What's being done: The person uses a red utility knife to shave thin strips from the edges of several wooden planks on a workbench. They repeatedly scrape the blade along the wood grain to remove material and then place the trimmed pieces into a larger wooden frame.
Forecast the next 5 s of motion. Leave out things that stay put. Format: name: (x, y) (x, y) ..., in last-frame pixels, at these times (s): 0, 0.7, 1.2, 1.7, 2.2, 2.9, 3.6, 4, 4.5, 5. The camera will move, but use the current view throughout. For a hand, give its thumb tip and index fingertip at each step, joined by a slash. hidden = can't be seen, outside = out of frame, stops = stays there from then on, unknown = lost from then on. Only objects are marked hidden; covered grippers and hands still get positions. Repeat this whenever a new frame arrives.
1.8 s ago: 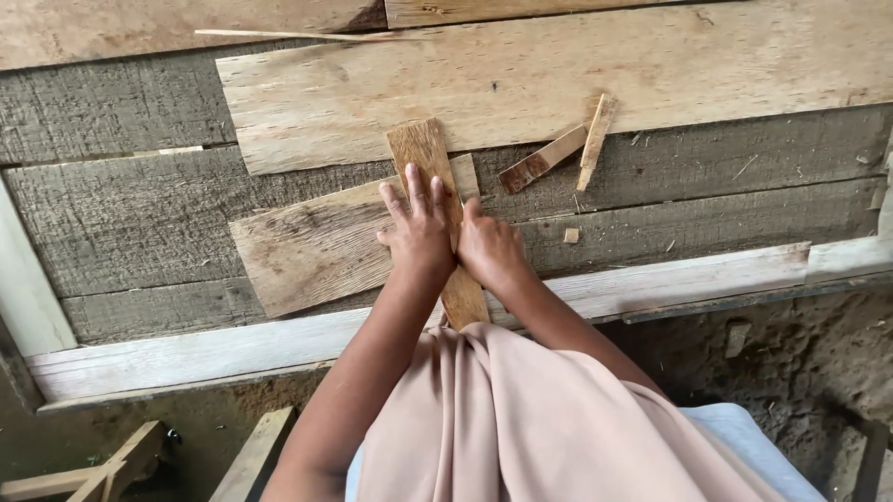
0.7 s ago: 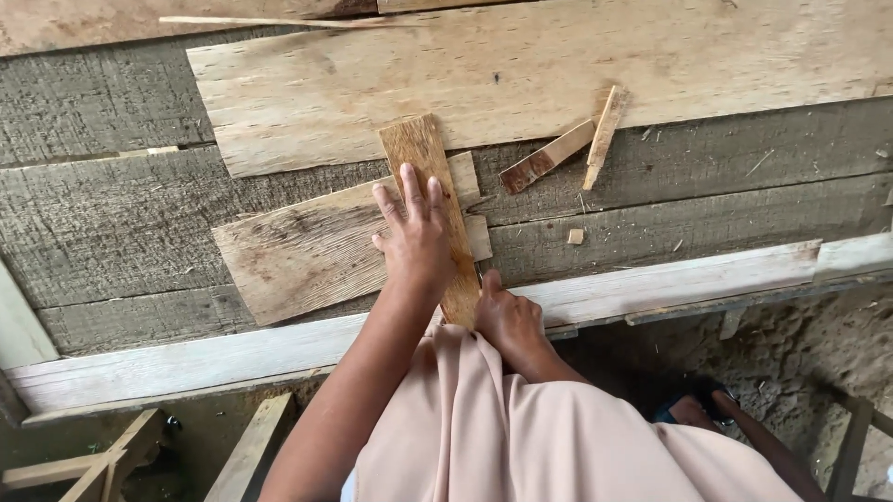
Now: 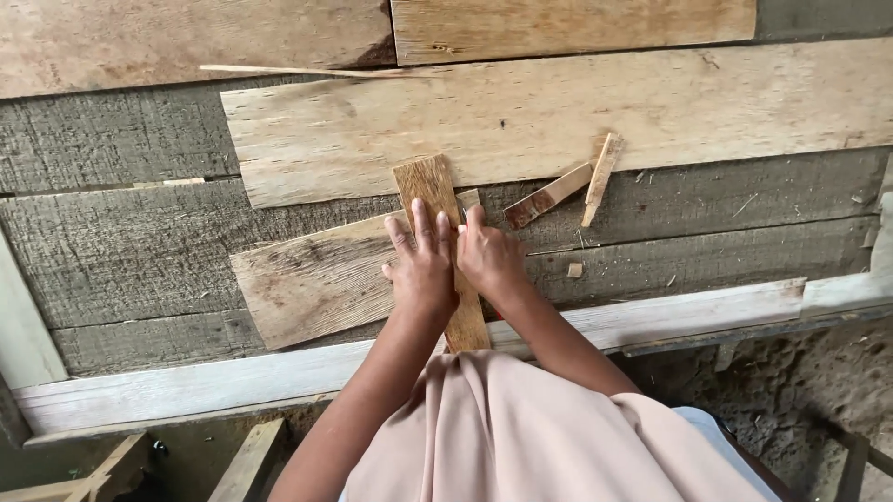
red utility knife: (491, 265) (505, 306) (490, 303) (495, 296) (495, 298) (503, 310) (511, 322) (497, 296) (522, 275) (545, 255)
right hand: (460, 234)/(472, 217) (468, 242)/(478, 235) (491, 318)/(499, 309) (474, 231)/(483, 221) (461, 230)/(474, 216) (478, 302)/(490, 295) (481, 250)/(490, 243) (459, 225)/(471, 215) (483, 298)/(490, 288) (535, 265)/(549, 253)

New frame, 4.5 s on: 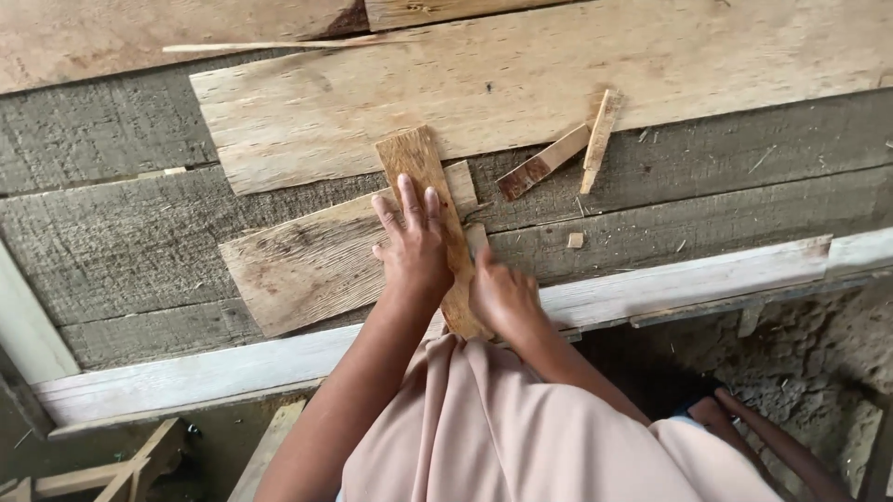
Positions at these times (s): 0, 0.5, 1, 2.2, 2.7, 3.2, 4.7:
red utility knife: (517, 249) (541, 227) (580, 225) stops
narrow wooden straightedge slat: (435, 233) (440, 241) (453, 236) (528, 197) stops
short dark-grained veneer piece: (349, 252) (350, 259) (344, 258) (348, 275) (354, 267) (336, 277) (90, 148)
left hand: (425, 273)/(428, 197) (443, 280)/(427, 198) (413, 243)/(392, 179) (439, 228)/(421, 202) (450, 217)/(435, 201) (414, 216)/(407, 184) (186, 203)/(118, 155)
right hand: (477, 276)/(484, 265) (531, 238)/(545, 225) (444, 255)/(462, 225) (441, 212)/(462, 216) (446, 198)/(468, 200) (431, 243)/(438, 206) (268, 102)/(252, 71)

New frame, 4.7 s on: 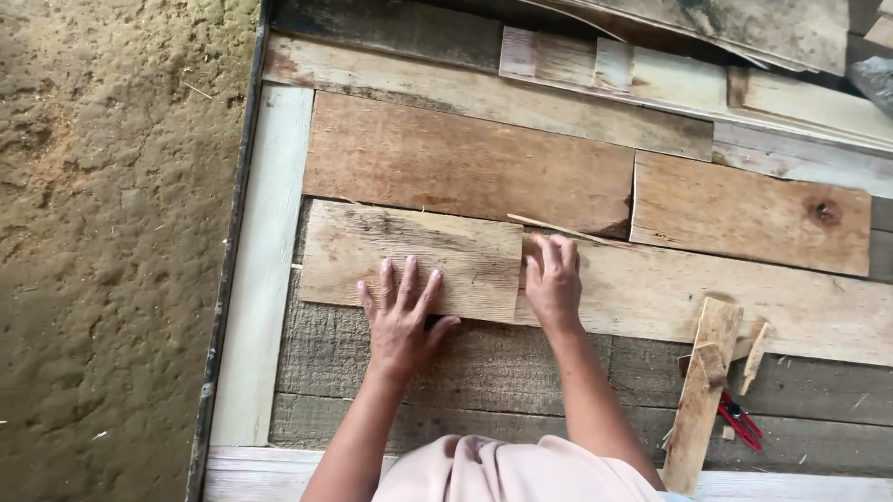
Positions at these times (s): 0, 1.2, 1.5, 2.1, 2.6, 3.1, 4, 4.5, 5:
long pale veneer plank: (754, 310) (694, 290) (695, 291) (705, 296) (734, 296) (684, 295) (678, 291) (676, 292) (697, 290)
left hand: (457, 320)/(440, 274) (445, 304)/(423, 264) (441, 300)/(421, 262) (442, 299)/(422, 259) (444, 300)/(424, 259) (458, 297)/(441, 250) (459, 292)/(439, 250) (434, 276)/(404, 233) (435, 279)/(400, 231)
right hand: (531, 261)/(535, 240) (502, 263)/(516, 248) (500, 262)/(513, 247) (496, 263)/(511, 248) (498, 263)/(513, 245) (492, 264)/(506, 252) stops

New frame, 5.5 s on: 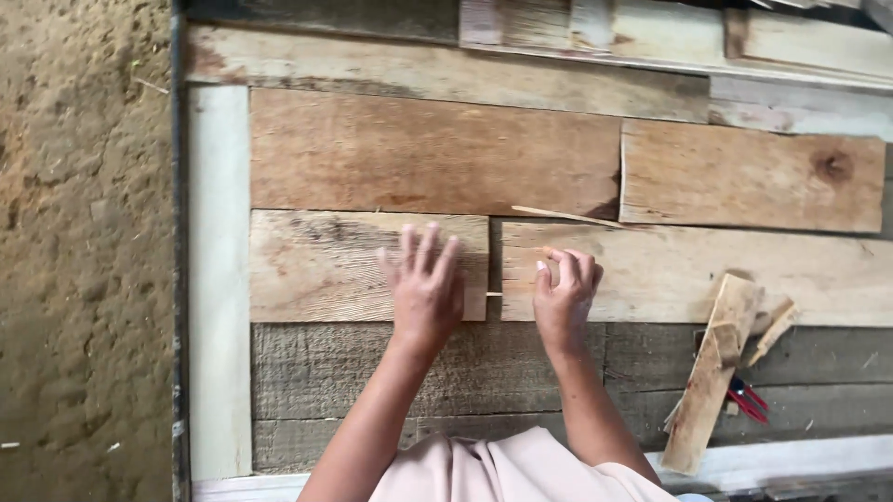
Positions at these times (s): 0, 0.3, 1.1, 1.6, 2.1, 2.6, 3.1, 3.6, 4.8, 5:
long pale veneer plank: (767, 276) (788, 278) (772, 272) (766, 273) (764, 273) (753, 269) (757, 269) (758, 272) (752, 268) (748, 268)
left hand: (461, 276)/(458, 242) (515, 260)/(522, 213) (510, 254)/(522, 219) (512, 251)/(513, 221) (505, 254)/(511, 221) (494, 257)/(518, 224) (508, 256)/(522, 228) (510, 255)/(523, 227) stops
right hand: (540, 264)/(548, 255) (577, 245)/(583, 222) (566, 228)/(568, 222) (581, 251)/(587, 236) (570, 272)/(577, 254) (528, 303)/(539, 264) (509, 305)/(520, 265) (542, 250)/(579, 219) (505, 311)/(531, 248) (510, 286)/(538, 238)

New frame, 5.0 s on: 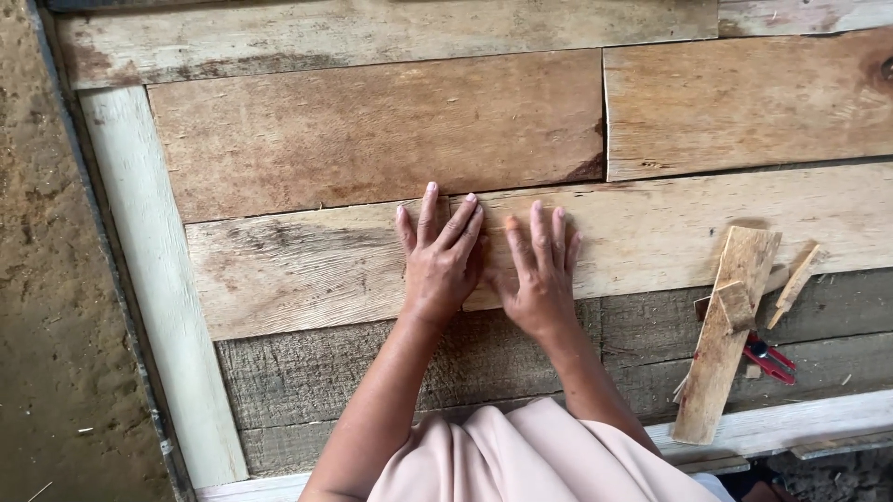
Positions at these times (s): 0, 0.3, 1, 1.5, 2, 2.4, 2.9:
narrow wooden straightedge slat: (726, 335) (726, 335) (726, 335) (726, 335) (726, 345) (729, 365) (731, 357)
long pale veneer plank: (767, 222) (772, 222) (820, 235) (786, 217) stops
small rectangular veneer offcut: (735, 305) (735, 305) (735, 305) (735, 305) (735, 305) (720, 312) (726, 324)
left hand: (485, 238)/(484, 209) (481, 240)/(484, 210) (471, 319)/(482, 270) (576, 368)/(595, 344) (722, 374)/(694, 332) (740, 376)/(720, 354) (702, 265)/(698, 226)
right hand: (482, 273)/(508, 216) (492, 248)/(519, 200) (488, 249)/(518, 200) (657, 331)/(688, 304) (725, 328)/(735, 310) (721, 329)/(726, 309) (822, 283)/(855, 272)

